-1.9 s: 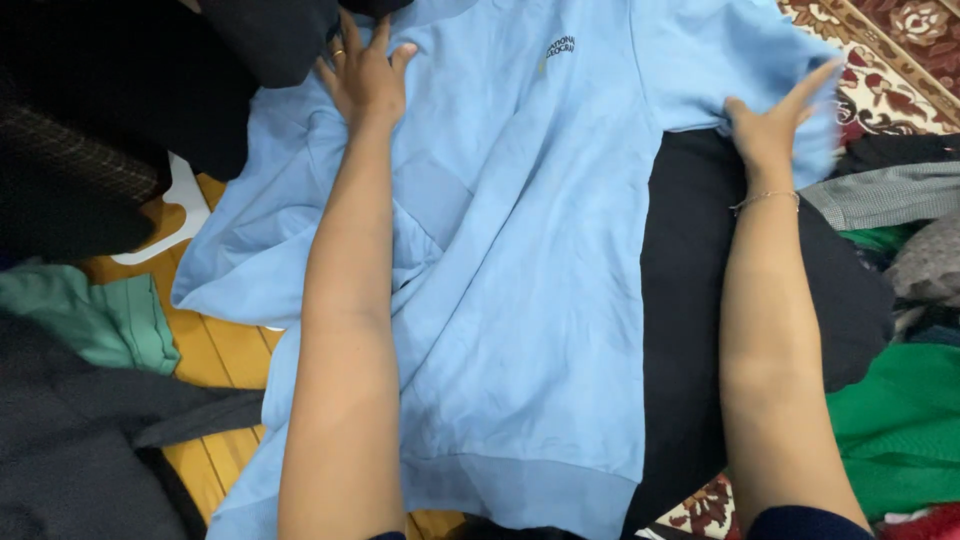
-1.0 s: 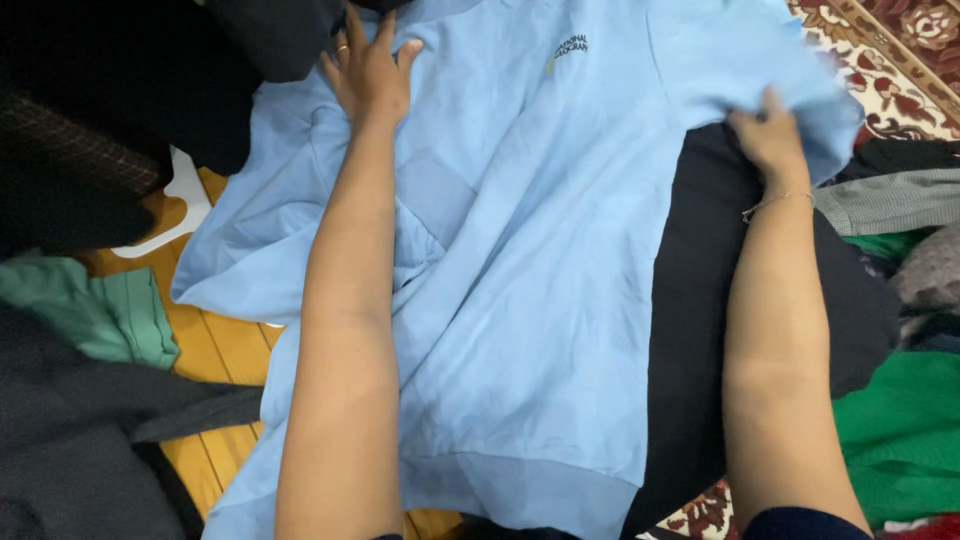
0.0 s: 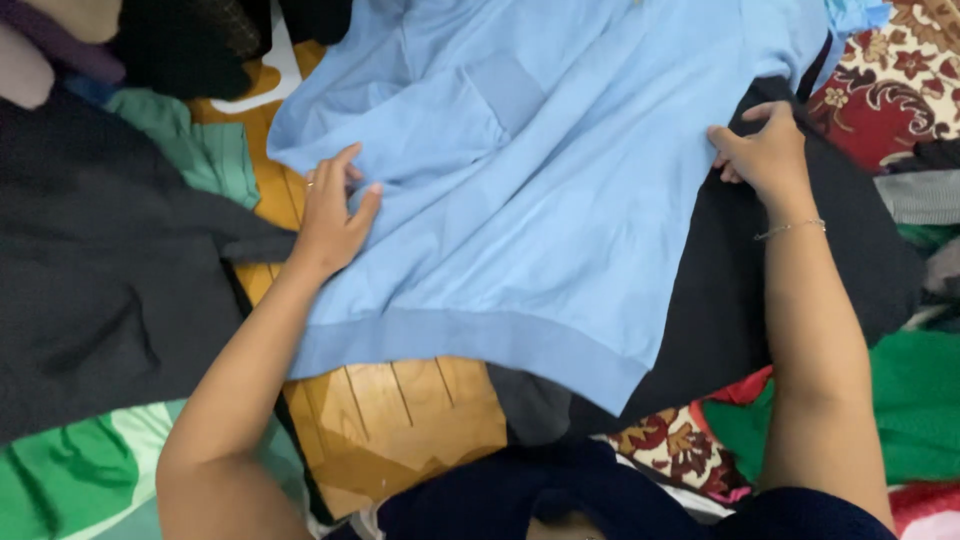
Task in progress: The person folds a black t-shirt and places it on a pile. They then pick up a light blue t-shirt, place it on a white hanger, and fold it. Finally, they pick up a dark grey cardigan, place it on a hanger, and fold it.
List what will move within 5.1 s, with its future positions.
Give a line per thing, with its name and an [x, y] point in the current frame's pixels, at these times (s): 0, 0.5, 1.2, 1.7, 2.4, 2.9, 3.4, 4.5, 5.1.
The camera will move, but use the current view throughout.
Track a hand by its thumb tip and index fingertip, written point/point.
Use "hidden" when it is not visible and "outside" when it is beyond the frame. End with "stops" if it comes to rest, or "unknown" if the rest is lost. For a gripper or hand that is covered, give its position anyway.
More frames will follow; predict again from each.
light blue sweatshirt: [547, 150] [546, 160] [601, 159] [688, 201] [659, 220] [648, 246] [668, 237] [633, 199] [619, 180]
left hand: [375, 188]/[361, 148] [379, 276]/[359, 273] [446, 306]/[470, 291] [535, 367]/[533, 316] [532, 440]/[547, 395] [514, 448]/[500, 455] [632, 295]/[648, 250] [706, 138]/[721, 89] [698, 144]/[707, 108]
right hand: [711, 132]/[742, 123] [619, 279]/[627, 271] [813, 234]/[802, 229] unknown

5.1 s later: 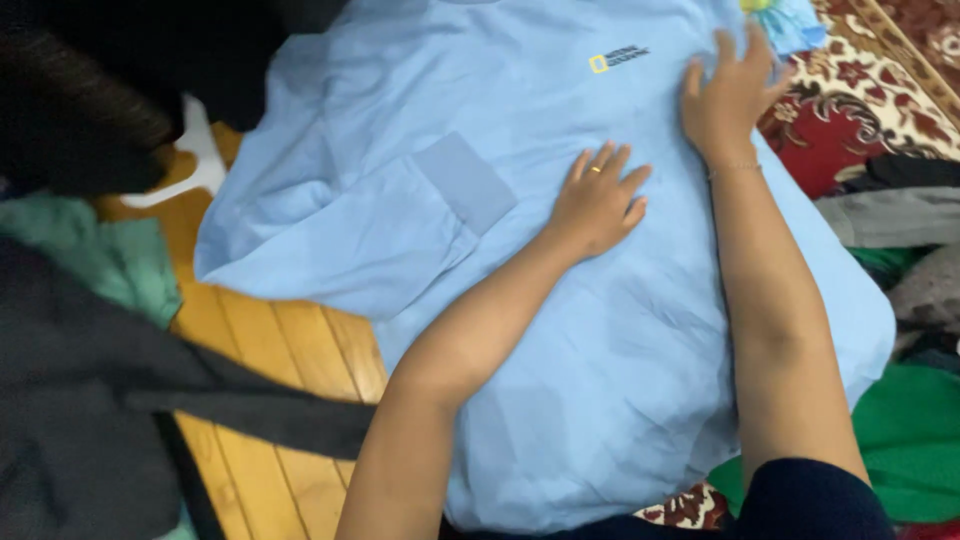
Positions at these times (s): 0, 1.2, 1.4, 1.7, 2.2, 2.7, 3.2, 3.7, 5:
light blue sweatshirt: [570, 240] [575, 232] [585, 226] [585, 224] [595, 234] [597, 240] [587, 247] [590, 245] [496, 256]
left hand: [643, 204]/[648, 168] [550, 272]/[549, 230] [550, 271]/[551, 226] [544, 274]/[547, 228] [525, 278]/[538, 267] [495, 181]/[456, 132] [457, 121]/[423, 70] [461, 176]/[443, 129] outside
right hand: [689, 68]/[708, 39] [488, 140]/[509, 135] [628, 95]/[650, 87] [790, 118]/[816, 119] [829, 147]/[849, 153] [670, 159]/[687, 125] [628, 186]/[635, 140] [616, 183]/[634, 139] [85, 397]/[28, 355]

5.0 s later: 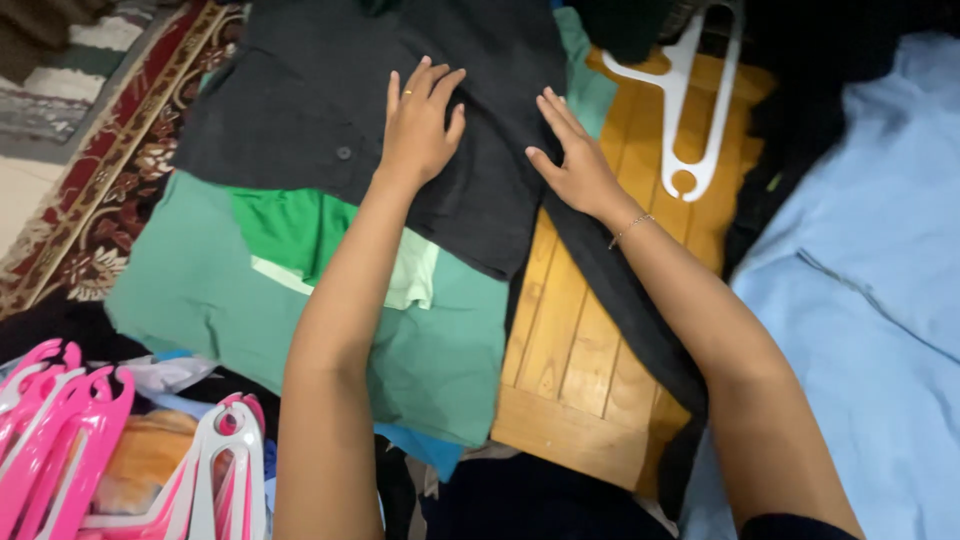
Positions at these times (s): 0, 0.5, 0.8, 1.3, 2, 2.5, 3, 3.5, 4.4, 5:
dark grey cardigan: [390, 120] [397, 115] [405, 119] [408, 118] [397, 128] [410, 132] [484, 155] [576, 182] [574, 186] [588, 198]
left hand: [459, 107]/[462, 71] [427, 84]/[397, 33] [428, 70]/[407, 37] [428, 70]/[417, 43] [424, 69]/[413, 42] [409, 51]/[382, 24] [486, 94]/[464, 83] [481, 105]/[464, 98] [382, 78]/[368, 34] [337, 109]/[359, 77]
right hand: [530, 149]/[538, 96] [508, 75]/[507, 51] [550, 33]/[558, 14] [544, 39]/[558, 29] [477, 100]/[498, 66] [510, 97]/[527, 63] [628, 182]/[645, 146] [779, 162]/[791, 160] [824, 236]/[809, 227] [875, 241]/[871, 197]

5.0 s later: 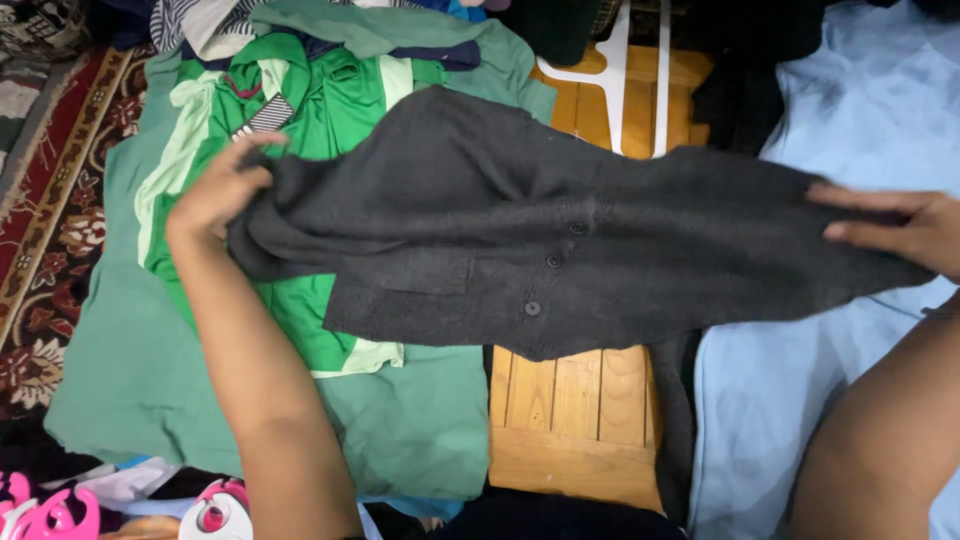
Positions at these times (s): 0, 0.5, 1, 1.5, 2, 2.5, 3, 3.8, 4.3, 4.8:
dark grey cardigan: [547, 225] [541, 242] [531, 274] stops
white plastic hanger: [630, 72] [630, 72] [630, 72] [637, 85] [635, 110] [623, 133] [560, 143] [542, 170] [670, 142] [716, 150]
left hand: [265, 180]/[283, 142] [439, 155]/[445, 127] [572, 297]/[562, 296] [539, 182]/[541, 159] [541, 183]/[545, 158] [573, 191]/[581, 169] [503, 177]/[514, 154] [424, 171]/[467, 153] [462, 131]/[478, 124] [495, 165]/[509, 145]
right hand: [832, 230]/[821, 185] [693, 206]/[689, 178] [621, 315]/[599, 263] [623, 199]/[626, 151] [608, 200]/[618, 162] [591, 234]/[587, 195] [621, 203]/[629, 159] [613, 229]/[636, 141] [723, 210]/[746, 105] [757, 217]/[775, 123]

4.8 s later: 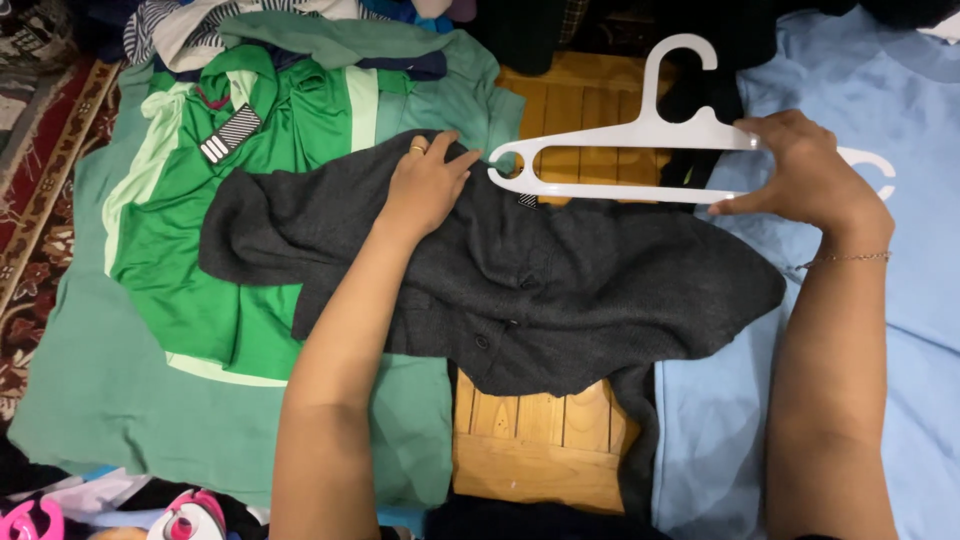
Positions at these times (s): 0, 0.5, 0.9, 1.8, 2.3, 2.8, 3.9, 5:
white plastic hanger: [678, 153] [683, 157] [689, 163] [664, 159] [636, 170] [605, 163] [589, 166] [573, 179]
left hand: [463, 170]/[476, 150] [427, 154]/[464, 142] [483, 186]/[479, 171] [477, 159]/[476, 151] [482, 152]/[484, 145] [482, 144]/[485, 139] [508, 191]/[512, 152] [520, 169]/[531, 141]
right hand: [716, 218]/[731, 125] [721, 219]/[733, 128] [728, 224]/[737, 136] [705, 228]/[719, 138] [677, 238]/[683, 143] [642, 239]/[668, 157] [619, 241]/[656, 167] [594, 255]/[634, 181]

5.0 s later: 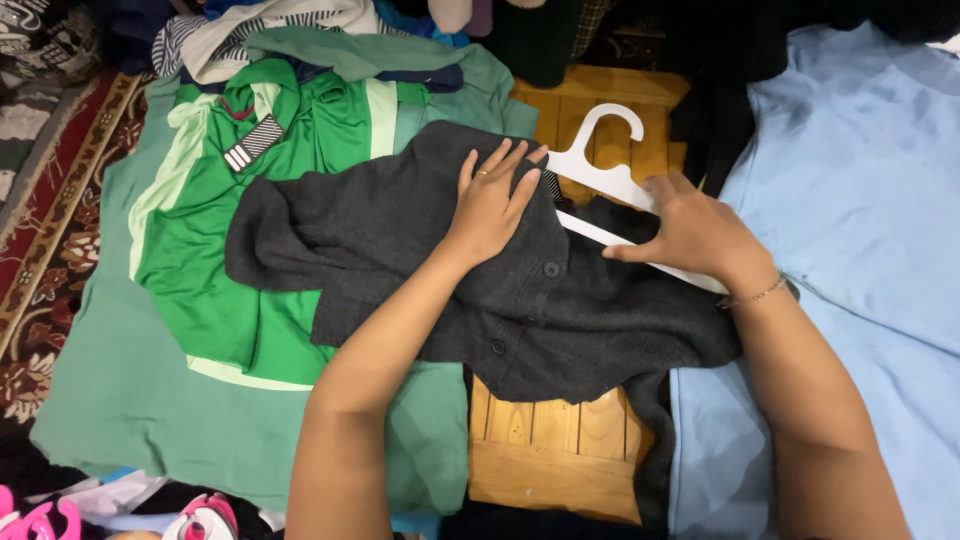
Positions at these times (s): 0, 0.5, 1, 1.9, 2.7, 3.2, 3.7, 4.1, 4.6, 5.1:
white plastic hanger: [588, 186] [601, 193] [587, 177] [566, 185] [529, 138] [529, 127] [517, 122] [524, 136] [553, 176] [556, 176]
left hand: [536, 176]/[547, 148] [548, 185]/[563, 160] [533, 179]/[531, 135] [510, 244]/[527, 148] [488, 202]/[475, 116] [491, 192]/[469, 112] [485, 184]/[460, 109] [478, 195]/[470, 119] [491, 230]/[507, 152] [503, 233]/[513, 155]
right hand: [608, 260]/[647, 188] [623, 264]/[652, 186] [603, 247]/[641, 173] [570, 257]/[597, 180] [588, 228]/[570, 186] [632, 185]/[634, 185] [699, 143]/[699, 142] [708, 141]/[706, 141] [623, 188]/[625, 187] [530, 279]/[527, 276]

